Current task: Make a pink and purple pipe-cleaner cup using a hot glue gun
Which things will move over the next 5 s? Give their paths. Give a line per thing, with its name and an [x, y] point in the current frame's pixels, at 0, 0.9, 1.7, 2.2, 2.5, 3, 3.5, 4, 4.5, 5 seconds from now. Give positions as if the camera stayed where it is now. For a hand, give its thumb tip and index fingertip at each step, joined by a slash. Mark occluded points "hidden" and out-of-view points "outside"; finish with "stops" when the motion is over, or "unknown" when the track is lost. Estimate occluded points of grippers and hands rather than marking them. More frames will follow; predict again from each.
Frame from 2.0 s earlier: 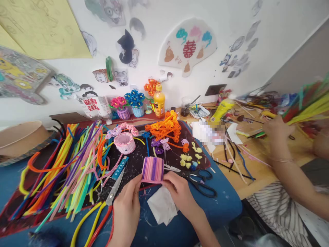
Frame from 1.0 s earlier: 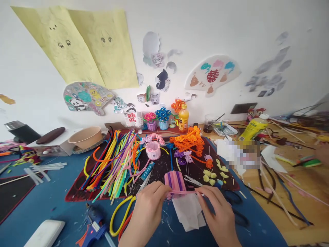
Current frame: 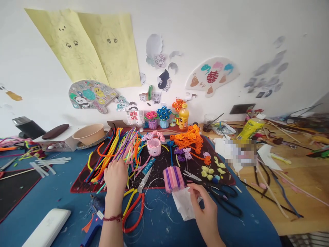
pink pipe cleaner: hidden hidden hidden hidden hidden hidden hidden hidden [123, 155] [175, 178]
pale pink pipe cleaner: [120, 155] [178, 178] [177, 184] [179, 191] [179, 189] [167, 177] [114, 159] hidden hidden hidden
left hand: [126, 164]/[124, 167] [166, 180]/[169, 182] [167, 185]/[167, 190] [168, 190]/[168, 192] [169, 188]/[169, 192] [151, 181]/[150, 187] [112, 164]/[113, 165] [121, 160]/[119, 164] [118, 156]/[118, 160] [156, 179]/[161, 179]
right hand: [193, 192]/[189, 188] [190, 183]/[188, 174] [188, 181]/[185, 184] [191, 184]/[191, 189] [190, 185]/[187, 188] [200, 192]/[199, 185] [200, 192]/[198, 186] [199, 192]/[197, 187] [198, 191]/[194, 187] [195, 194]/[190, 182]

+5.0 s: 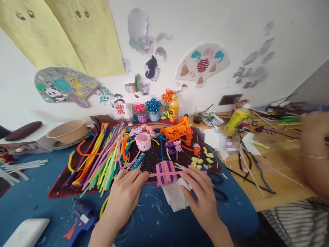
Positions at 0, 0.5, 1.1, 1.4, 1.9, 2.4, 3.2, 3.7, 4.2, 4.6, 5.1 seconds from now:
pink and purple striped pipe-cleaner cup: [166, 173] [167, 172] [167, 173] [168, 172] [167, 170] [163, 173] [154, 185] [165, 172] [175, 147] [175, 127] [170, 126]
pink pipe cleaner: [164, 174] [167, 179] [168, 182] [169, 180] [167, 184] [162, 198] [152, 218] [162, 198] [175, 161] [174, 136] [169, 132]
left hand: [143, 177]/[149, 177] [154, 185]/[156, 182] [158, 184]/[159, 182] [159, 185]/[161, 184] [154, 186]/[155, 179] [146, 193]/[151, 189] [151, 202]/[151, 207] [147, 198]/[150, 190] [165, 162]/[166, 156] [167, 136]/[168, 133] [163, 132]/[163, 130]
right hand: [185, 188]/[180, 177] [183, 176]/[179, 180] [178, 180]/[178, 179] [179, 179]/[178, 180] [177, 179]/[179, 184] [171, 185]/[174, 191] [167, 219]/[162, 227] [166, 186]/[166, 181] [180, 159]/[177, 159] [180, 137]/[179, 139] [175, 133]/[174, 134]

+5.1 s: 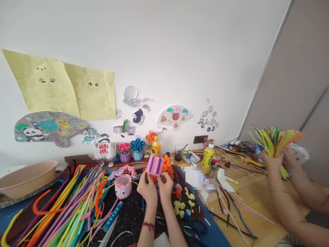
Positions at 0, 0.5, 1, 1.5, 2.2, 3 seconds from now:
left hand: [147, 174]/[148, 171] [147, 176]/[147, 172] [149, 176]/[149, 171] [150, 178]/[153, 178] [148, 178]/[151, 176] [148, 176]/[150, 172]

